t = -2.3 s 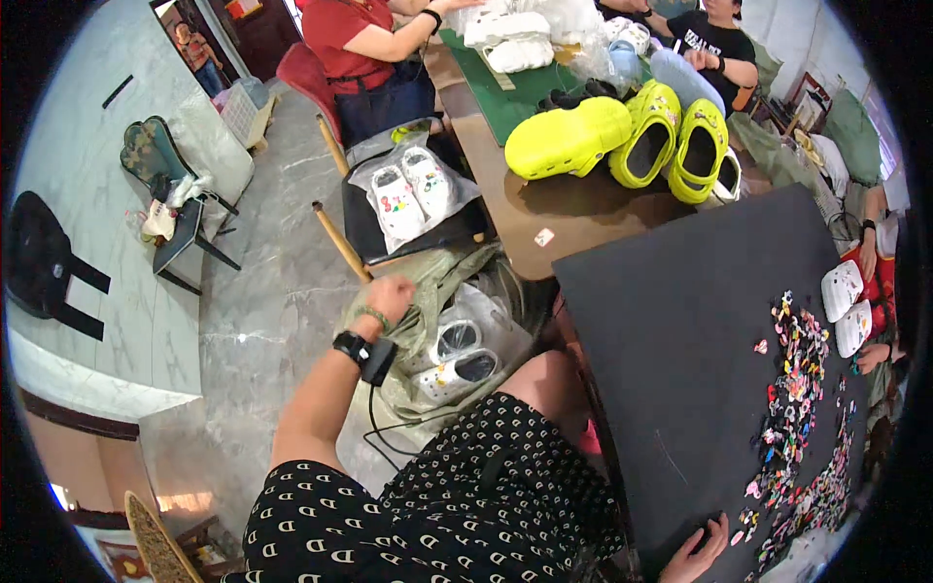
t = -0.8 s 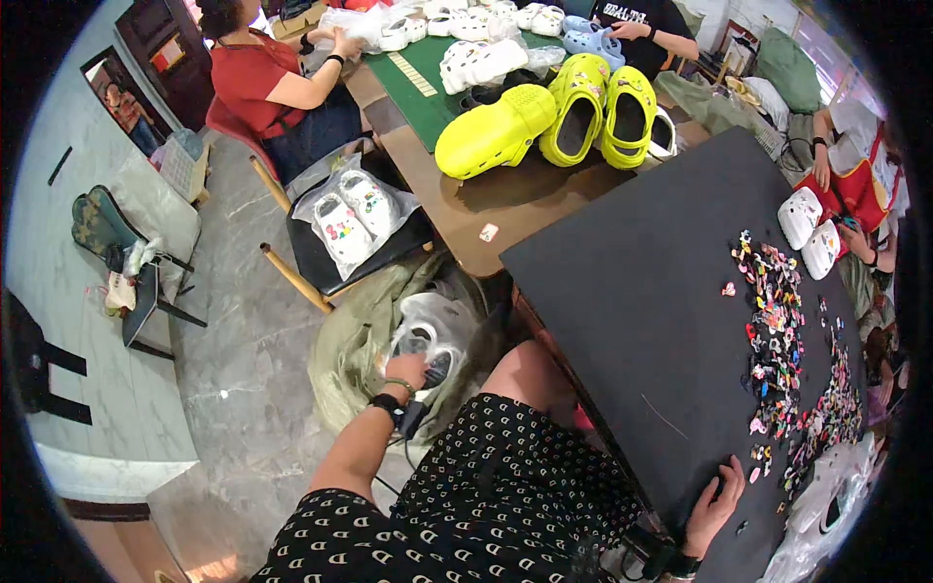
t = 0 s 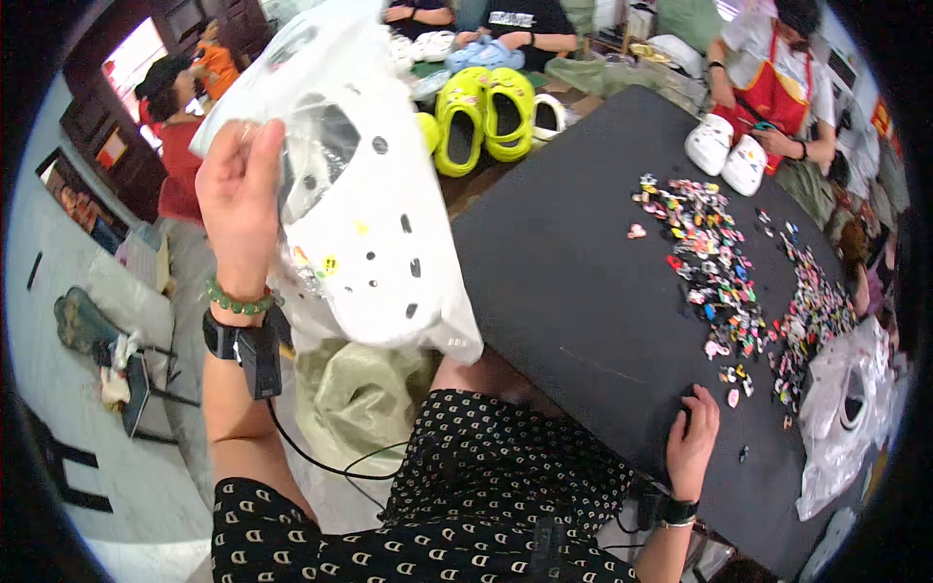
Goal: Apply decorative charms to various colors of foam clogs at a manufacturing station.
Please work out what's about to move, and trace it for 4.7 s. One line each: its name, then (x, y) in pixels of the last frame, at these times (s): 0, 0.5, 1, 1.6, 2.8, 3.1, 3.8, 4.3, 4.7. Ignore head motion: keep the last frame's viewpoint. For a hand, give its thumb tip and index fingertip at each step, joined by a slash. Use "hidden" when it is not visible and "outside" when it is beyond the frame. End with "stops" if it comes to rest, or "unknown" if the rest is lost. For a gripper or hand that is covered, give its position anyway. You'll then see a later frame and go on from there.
white foam clog with orange charm: (357, 219) (614, 359) (597, 348) (597, 348) (597, 348) (597, 348) (597, 348) (590, 350) (588, 353)
white foam clog with yellow charm: (299, 66) (607, 261) (606, 268) (606, 268) (606, 268) (606, 268) (606, 268) (621, 282) (613, 277)
clear plastic bag: (350, 182) (634, 316) (622, 316) (622, 316) (622, 316) (622, 316) (620, 305) (621, 326) (621, 320)
green woven sack: (364, 401) (364, 401) (364, 401) (364, 401) (366, 370) (386, 366) (344, 380) stops
left hand: (276, 130)/(275, 158) (634, 323)/(643, 309) (362, 311)/(351, 297) (437, 442)/(443, 435) (371, 428)/(369, 423) (365, 351)/(368, 352) (504, 277)/(506, 274) (508, 270)/(518, 278) (519, 272)/(532, 285)
right hand: (686, 416)/(690, 402) (682, 418)/(688, 402) (691, 418)/(696, 405) (698, 417)/(705, 403) (680, 419)/(684, 405) (671, 418)/(682, 400) (700, 349)/(720, 325) (694, 393)/(676, 382) (662, 372)/(668, 331)

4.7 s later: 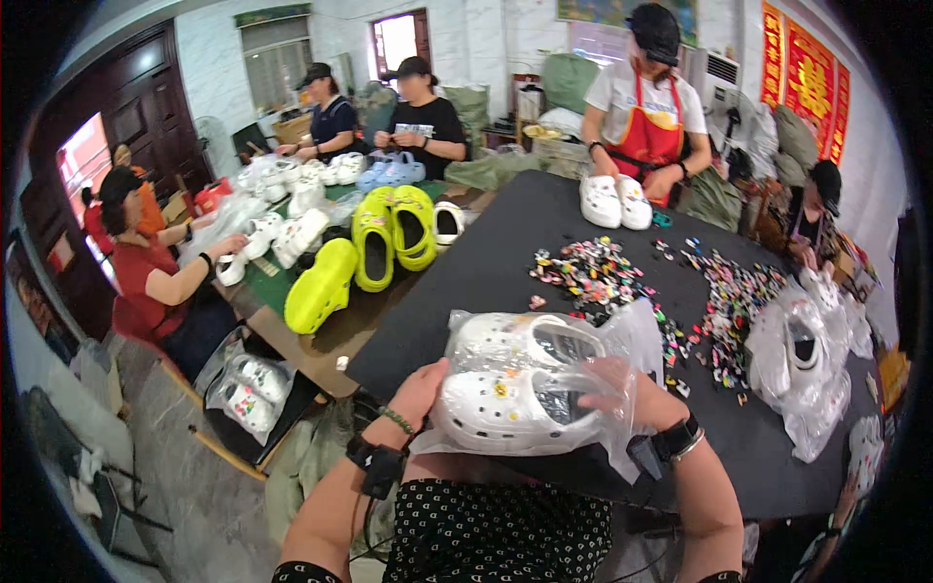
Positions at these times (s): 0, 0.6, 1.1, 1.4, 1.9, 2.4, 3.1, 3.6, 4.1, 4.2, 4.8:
white foam clog with orange charm: (518, 411) (526, 425) (542, 428) (579, 444) (611, 395) (558, 405) (545, 409) stops
white foam clog with yellow charm: (525, 344) (535, 355) (541, 357) (578, 368) (644, 347) (607, 364) (601, 368) stops
clear plastic bag: (547, 379) (554, 391) (548, 401) (494, 396) (374, 369) (466, 343) (462, 342) (438, 339) (300, 235) (288, 195) (253, 196)
left hand: (443, 361)/(458, 370) (452, 379)/(461, 379) (469, 378)/(477, 385) (390, 360)/(396, 359) (293, 382)/(286, 368) (484, 471)/(472, 407) (458, 429)/(472, 407) (415, 402)/(409, 389) (270, 286)/(254, 273) (255, 247)/(244, 234) (345, 279)/(335, 261)
right hand: (588, 405)/(583, 371) (587, 407)/(587, 384) (600, 407)/(595, 383) (639, 418)/(634, 400) (662, 403)/(669, 391) (605, 416)/(617, 405) (588, 422)/(605, 411) stops

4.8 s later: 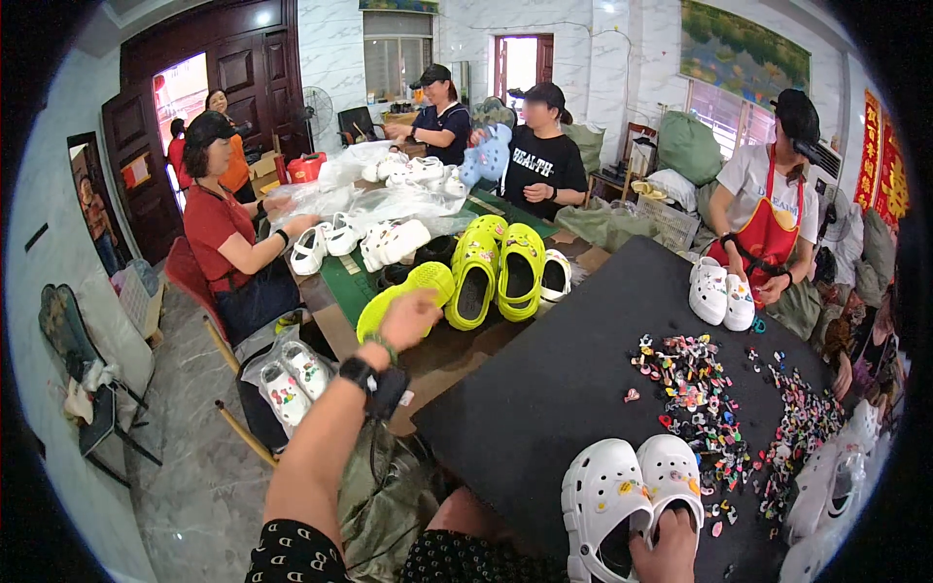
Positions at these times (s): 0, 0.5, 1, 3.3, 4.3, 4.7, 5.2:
white foam clog with orange charm: (605, 510) (585, 485) (584, 486) (577, 494) (569, 501) (568, 504) (568, 508)
white foam clog with yellow charm: (671, 485) (654, 475) (583, 415) stops
pink shoe charm: hidden hidden (699, 496) (699, 496) (686, 494) (626, 520) (622, 522)
left hand: (433, 314)/(426, 290) (546, 517)/(556, 492) (602, 520)/(593, 493) (586, 505)/(593, 488) (570, 527)/(569, 514) (575, 542)/(588, 525) (571, 548)/(592, 525)
right hand: (641, 536)/(659, 528) (629, 514)/(643, 504) (685, 517)/(698, 511) (624, 565)/(643, 528) (683, 499)/(693, 494) (627, 520)/(632, 512) (625, 521)/(641, 488)

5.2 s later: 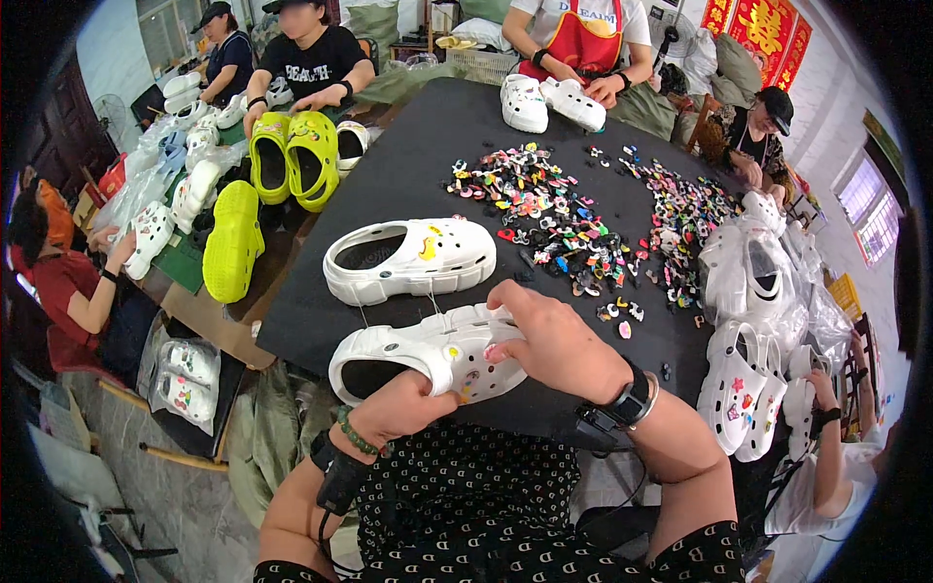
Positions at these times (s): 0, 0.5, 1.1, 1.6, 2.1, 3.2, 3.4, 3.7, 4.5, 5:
white foam clog with orange charm: (430, 359) (422, 360) (434, 352) (435, 352) (443, 352) (421, 343) (422, 341) (434, 346) stops
white foam clog with yellow charm: (411, 259) (411, 259) (411, 259) (411, 259) (411, 259) (422, 255) (426, 253) (427, 255) (428, 256) (438, 254)
pink shoe charm: (493, 353) (490, 346) (500, 344) (498, 347) (501, 345) hidden hidden (472, 314) stops
left hand: (460, 401)/(473, 367) (468, 398)/(477, 353) (487, 379)/(497, 336) (484, 381)/(497, 343) (491, 385)/(496, 342) (423, 216)/(401, 246) (425, 231)/(410, 244) (426, 252)/(429, 250) (455, 259)/(441, 258) (463, 262)/(452, 254)
right hand: (500, 350)/(497, 309) (499, 340)/(489, 306) (511, 340)/(516, 323) (516, 343)/(515, 326) (509, 346)/(498, 300) (462, 389)/(467, 307) (455, 391)/(457, 311) (498, 377)/(500, 320) (608, 321)/(616, 301) (622, 309)/(620, 302)

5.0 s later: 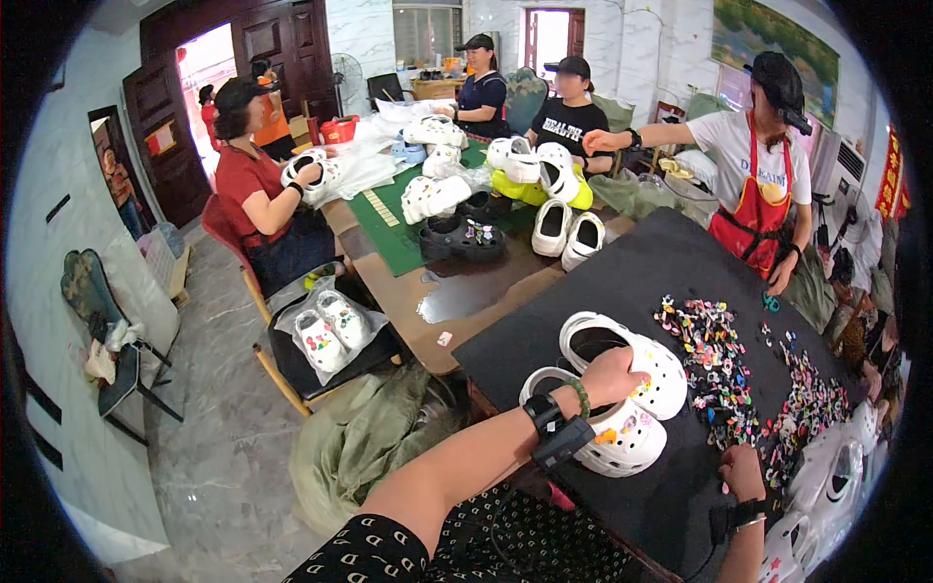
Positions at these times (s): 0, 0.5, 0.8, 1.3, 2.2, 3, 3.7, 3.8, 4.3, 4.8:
small dark shoe charm: hidden (694, 392) (665, 379) (650, 383) (661, 384) (663, 386) (663, 384) (661, 384) (663, 383) (668, 377)
right hand: (725, 469)/(727, 463) (700, 403)/(702, 393) (668, 389)/(670, 380) (651, 388)/(654, 382) (665, 390)/(675, 349) (664, 390)/(673, 348) (665, 389)/(673, 348) (666, 387)/(675, 344) (666, 388)/(679, 351) (671, 384)/(680, 367)

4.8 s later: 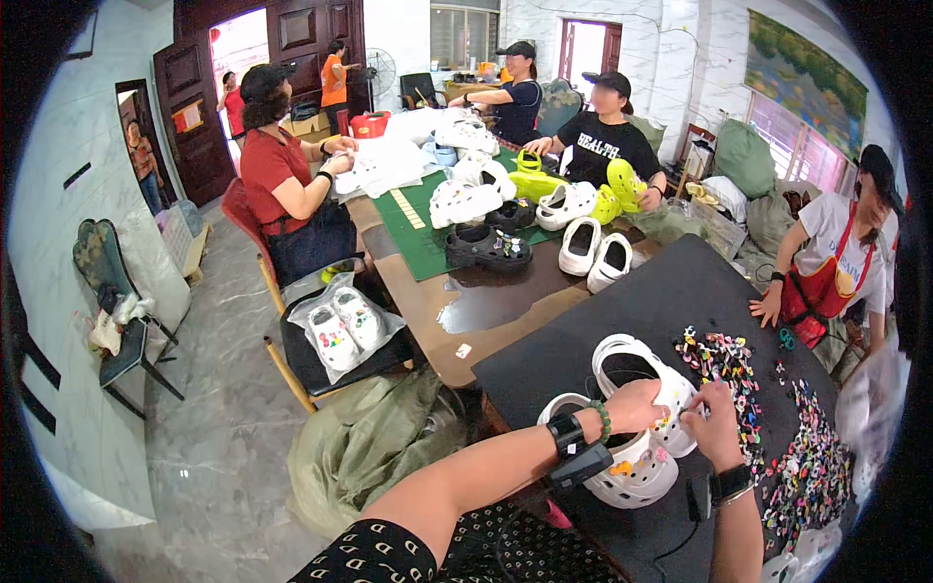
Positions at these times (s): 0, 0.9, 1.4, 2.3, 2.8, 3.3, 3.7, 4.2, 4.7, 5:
right hand: (687, 420)/(698, 403) (685, 423)/(692, 413) (679, 421)/(681, 418) (685, 420)/(691, 418) (689, 421)/(698, 392) (684, 421)/(700, 375) (684, 425)/(700, 390) (681, 423)/(695, 392) (672, 421)/(695, 387) (671, 418)/(691, 396)

